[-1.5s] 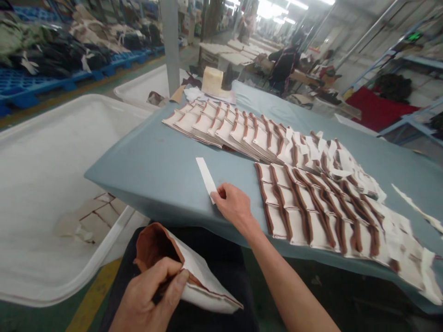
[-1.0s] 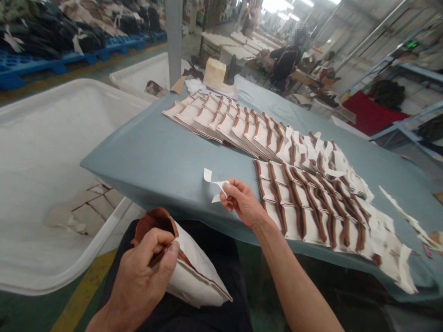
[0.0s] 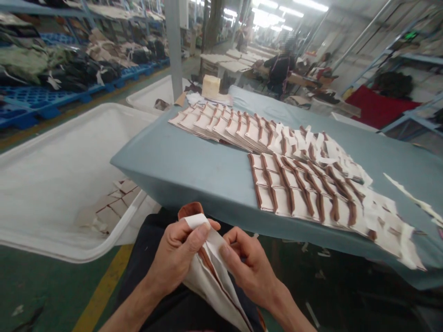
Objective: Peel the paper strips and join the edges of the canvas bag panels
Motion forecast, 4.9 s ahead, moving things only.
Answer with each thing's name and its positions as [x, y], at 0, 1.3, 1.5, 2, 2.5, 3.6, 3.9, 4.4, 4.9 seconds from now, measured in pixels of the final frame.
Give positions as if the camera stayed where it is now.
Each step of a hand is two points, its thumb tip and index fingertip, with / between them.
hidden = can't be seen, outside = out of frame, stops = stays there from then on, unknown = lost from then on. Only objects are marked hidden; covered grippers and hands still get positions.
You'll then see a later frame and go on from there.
canvas bag with brown lining: [211, 272] [206, 273] [202, 274] [194, 274] [200, 278] [179, 270] [177, 273] [186, 260] [188, 260]
white strip: [211, 238] [204, 238] [201, 235] [222, 242] [232, 260] [198, 259] [203, 258] [201, 258] [196, 244]
left hand: [208, 226]/[217, 232] [210, 246]/[202, 279] [209, 246]/[196, 280] [192, 236]/[193, 228] [212, 243]/[211, 246] [172, 244]/[170, 277] [173, 278]/[173, 291] [187, 254]/[194, 264] [192, 246]/[201, 255]
right hand: [217, 245]/[225, 258] [204, 234]/[204, 244] [202, 230]/[202, 244] [215, 216]/[217, 243] [209, 249]/[215, 261] [197, 244]/[196, 259] [199, 243]/[202, 257] [196, 246]/[200, 259] [196, 239]/[196, 246]

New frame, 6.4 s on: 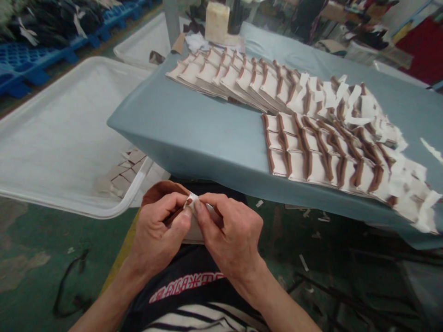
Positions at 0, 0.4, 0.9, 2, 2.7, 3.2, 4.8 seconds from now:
canvas bag with brown lining: [188, 214] [186, 211] [198, 229] [204, 228] [205, 231] [208, 226] hidden
white strip: [194, 205] [202, 226] [202, 229] [208, 248] [205, 242] [209, 255] hidden
left hand: [187, 208]/[195, 215] [185, 214]/[193, 226] [188, 211]/[186, 224] [194, 214]/[201, 223] [192, 224]/[212, 227] [203, 223]/[186, 243] unknown
right hand: [201, 199]/[197, 207] [192, 212]/[203, 216] [195, 206]/[210, 215] [211, 219]/[219, 221] [217, 219]/[211, 222] [216, 225]/[212, 237] [222, 187]/[221, 194]

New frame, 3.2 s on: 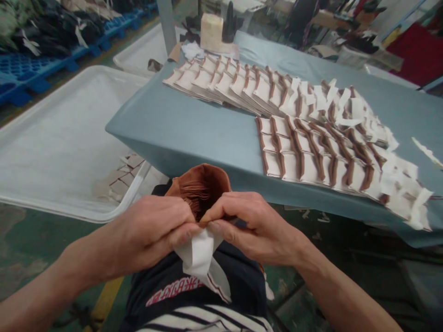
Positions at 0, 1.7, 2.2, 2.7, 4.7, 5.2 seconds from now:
canvas bag with brown lining: [201, 226] hidden hidden hidden [121, 161] [121, 161]
canvas bag with brown lining: [269, 146] [269, 146] [269, 146] [269, 146] [232, 150] [234, 149]
right hand: [206, 223]/[203, 235] [216, 189]/[216, 196] [237, 203]/[233, 209] [265, 189]/[261, 196] unknown

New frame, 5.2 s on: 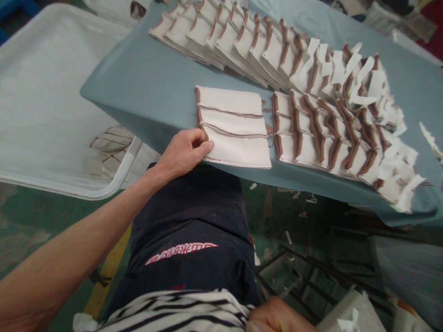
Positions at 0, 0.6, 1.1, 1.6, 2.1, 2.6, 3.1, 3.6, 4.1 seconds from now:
canvas bag with brown lining: [233, 126] [231, 128] [233, 125] [217, 198] [207, 178] [205, 207] [205, 201] [200, 203] [198, 211]
left hand: [210, 146]/[200, 153] [207, 139]/[198, 149] [200, 120]/[202, 141] [203, 163]/[203, 172] [199, 169]/[201, 187] [198, 185]/[201, 202] [198, 188]/[200, 201] [190, 185]/[195, 197] [188, 194]/[192, 207]

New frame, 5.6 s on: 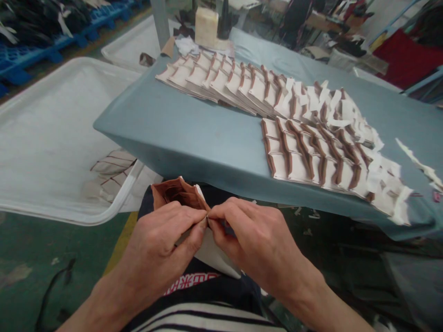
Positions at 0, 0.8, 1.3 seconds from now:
canvas bag with brown lining: [199, 226] [205, 241] [201, 244]
left hand: [202, 218]/[212, 226] [204, 235]/[205, 249] [196, 222]/[181, 240]
right hand: [215, 216]/[212, 228] [216, 223]/[209, 228] [201, 212]/[195, 221]

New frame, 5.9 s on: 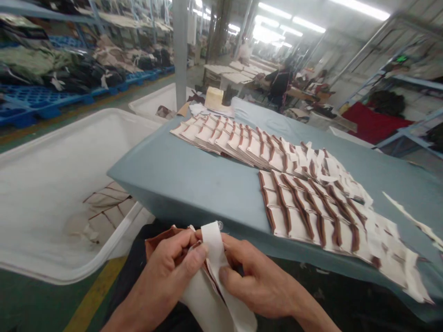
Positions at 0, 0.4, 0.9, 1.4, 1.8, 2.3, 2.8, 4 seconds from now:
canvas bag with brown lining: [199, 281] [200, 308] outside [209, 327] [204, 308] [199, 298] [196, 289] [188, 281]
white strip: hidden [218, 285] [215, 276] [229, 285] [227, 300] [212, 288] [208, 280] [207, 291]
left hand: [209, 249]/[205, 266] [208, 268]/[195, 294] [211, 288]/[199, 319] [208, 294]/[200, 326] [202, 290]/[209, 296] [211, 289]/[219, 291] [199, 280]/[210, 276] [193, 285]/[203, 293]

